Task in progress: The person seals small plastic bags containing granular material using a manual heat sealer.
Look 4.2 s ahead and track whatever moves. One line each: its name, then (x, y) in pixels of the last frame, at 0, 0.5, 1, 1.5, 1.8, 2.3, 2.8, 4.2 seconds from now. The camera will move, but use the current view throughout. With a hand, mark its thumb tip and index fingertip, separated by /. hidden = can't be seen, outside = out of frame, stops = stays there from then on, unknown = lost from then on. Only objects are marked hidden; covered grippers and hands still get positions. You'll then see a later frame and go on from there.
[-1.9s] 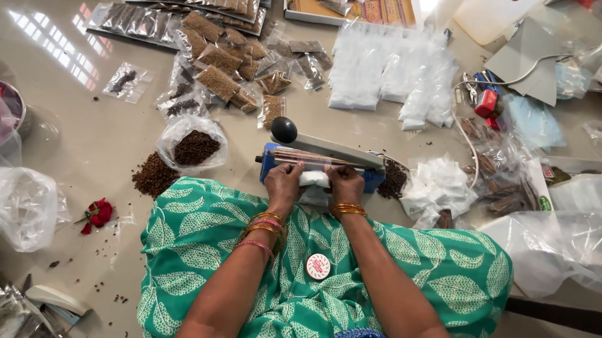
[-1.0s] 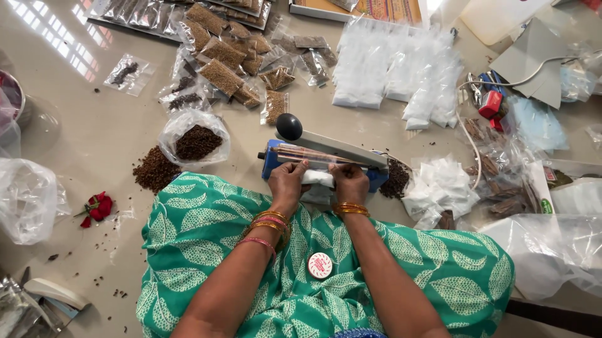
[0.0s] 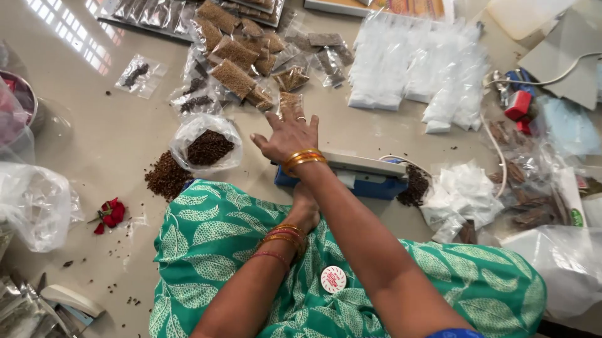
small bag of white granules: (340, 177) (339, 176) (334, 176) (328, 176) (340, 176) (345, 176) (350, 195) hidden
left hand: (323, 176)/(328, 179) (319, 169)/(321, 169) (322, 170)/(329, 177) (315, 163)/(325, 175) (302, 159)/(319, 171) (335, 177)/(340, 178) (348, 202)/(349, 198) (321, 190)/(311, 183)
right hand: (254, 137)/(269, 109) (257, 130)/(276, 126) (282, 143)/(291, 111) (324, 189)/(339, 168) (317, 186)/(321, 161) (372, 181)/(376, 177) (359, 192)/(356, 203) (369, 190)/(376, 185)

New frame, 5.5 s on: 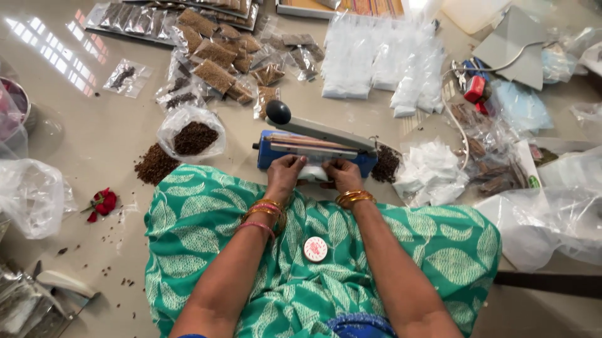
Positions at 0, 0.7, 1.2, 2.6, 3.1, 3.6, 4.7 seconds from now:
small bag of white granules: (313, 171) (317, 159) hidden (317, 161) (320, 160) (323, 158) (360, 174)
left hand: (305, 156)/(308, 161) (305, 149)/(310, 162) (307, 163)/(311, 168) (305, 153)/(309, 163) (297, 148)/(305, 160) (311, 159)/(315, 161) (322, 184)/(318, 183)
right hand: (324, 164)/(323, 164) (327, 150)/(327, 157) (261, 121)/(271, 103) (307, 165)/(308, 150) (298, 165)/(304, 144) (351, 162)/(342, 176) (367, 181)/(370, 175)

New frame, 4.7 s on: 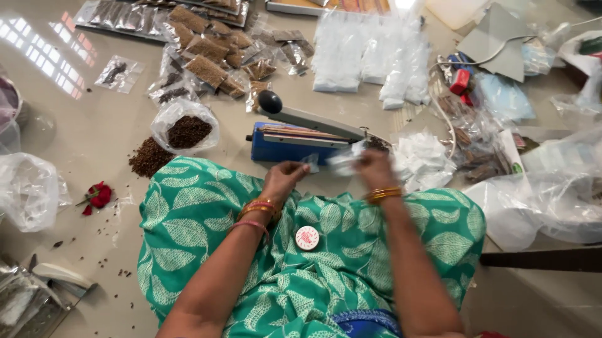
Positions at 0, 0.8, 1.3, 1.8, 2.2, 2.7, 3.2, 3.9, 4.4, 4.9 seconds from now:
small bag of white granules: (309, 164) (307, 165) (310, 157) (312, 161) (313, 169) (315, 174) (316, 182) (310, 163) (313, 163) (304, 159)
left hand: (309, 171)/(305, 170) (294, 165)/(295, 162) (305, 162)/(303, 150) (305, 160)/(307, 157) (305, 158)/(312, 159) (305, 159)/(312, 163) (315, 169)/(319, 174) (295, 149)/(302, 148) (300, 152)/(305, 152) (297, 149)/(299, 151)
right hand: (353, 166)/(356, 161) (312, 169)/(317, 164) (317, 160)/(319, 157) (327, 157)/(326, 144) (322, 180)/(330, 169) (326, 175)/(327, 161) (321, 170)/(317, 157) (321, 156)/(319, 156) (326, 151)/(327, 153) (313, 156)/(314, 156)

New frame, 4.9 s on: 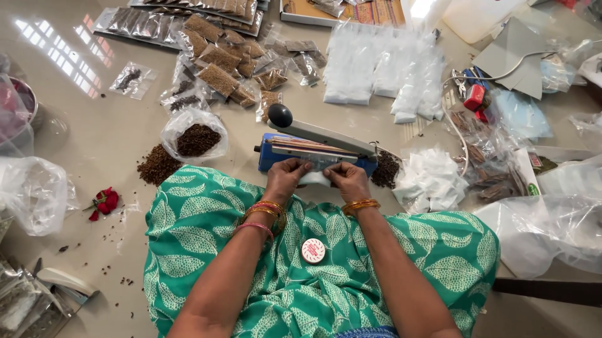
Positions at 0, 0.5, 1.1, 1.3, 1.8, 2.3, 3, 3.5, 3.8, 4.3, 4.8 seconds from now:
heat sealer lever with black knob: (319, 134) (319, 134) (319, 134) (319, 134) (313, 141) (310, 137) (312, 144) (320, 135) stops
small bag of white granules: (316, 174) (311, 172) (315, 162) (315, 162) (321, 164) (316, 161) (326, 165) (317, 156) (316, 152) (318, 155) (318, 160)
left hand: (310, 164)/(311, 165) (303, 156)/(300, 166) (302, 156)/(305, 163) (302, 156)/(305, 163) (299, 161)/(302, 163) (292, 159)/(300, 156) (296, 162)/(301, 162) (299, 154)/(306, 162) (299, 145)/(297, 143) (306, 145)/(305, 149) (304, 152)/(302, 147)
right hand: (325, 171)/(326, 171) (322, 166)/(324, 169) (337, 154)/(338, 158) (345, 152)/(344, 156) (228, 117)/(247, 102) (227, 114)/(249, 114) (266, 150)/(280, 117) (336, 159)/(343, 159) (334, 154)/(335, 156) (332, 153)/(334, 157) (336, 159)/(337, 160)

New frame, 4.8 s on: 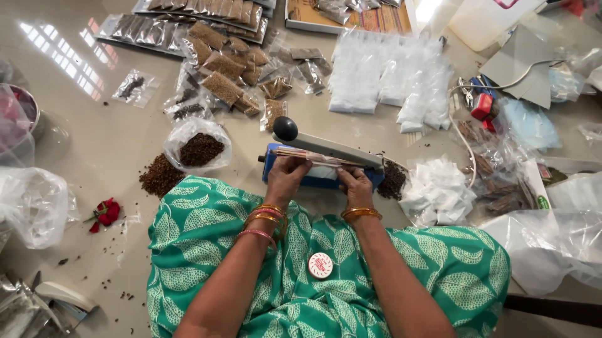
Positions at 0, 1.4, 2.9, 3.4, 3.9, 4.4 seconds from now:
small bag of white granules: (323, 171) (319, 185) hidden hidden hidden hidden
left hand: (308, 163)/(306, 158) (308, 170)/(308, 179) (310, 181)/(318, 195) (340, 202)/(345, 215) unknown
right hand: (341, 170)/(341, 171) (340, 173)/(338, 181) (357, 201)/(389, 162) (362, 162)/(370, 145) (346, 114)/(360, 75) (346, 103)/(346, 99)

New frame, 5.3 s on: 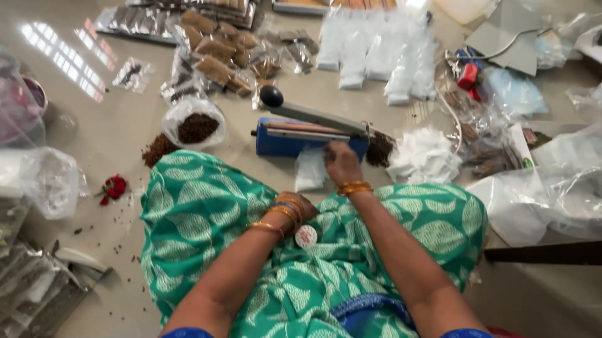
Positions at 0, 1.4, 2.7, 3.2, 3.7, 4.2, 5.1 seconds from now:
heat sealer lever with black knob: (311, 115) (311, 115) (311, 115) (311, 115) (306, 125) (304, 128) (317, 131)
left hand: (320, 213)/(311, 210) (294, 136)/(295, 137) (293, 139)/(290, 148) (298, 144)/(300, 151) (287, 154)/(294, 152) (282, 152)/(292, 149) (298, 146)/(305, 153)
right hand: (327, 155)/(326, 148) (319, 150)/(320, 149) (314, 147)/(318, 156) (329, 137)/(331, 145) (228, 109)/(243, 105) (226, 115)/(245, 116) (311, 158)/(314, 146)

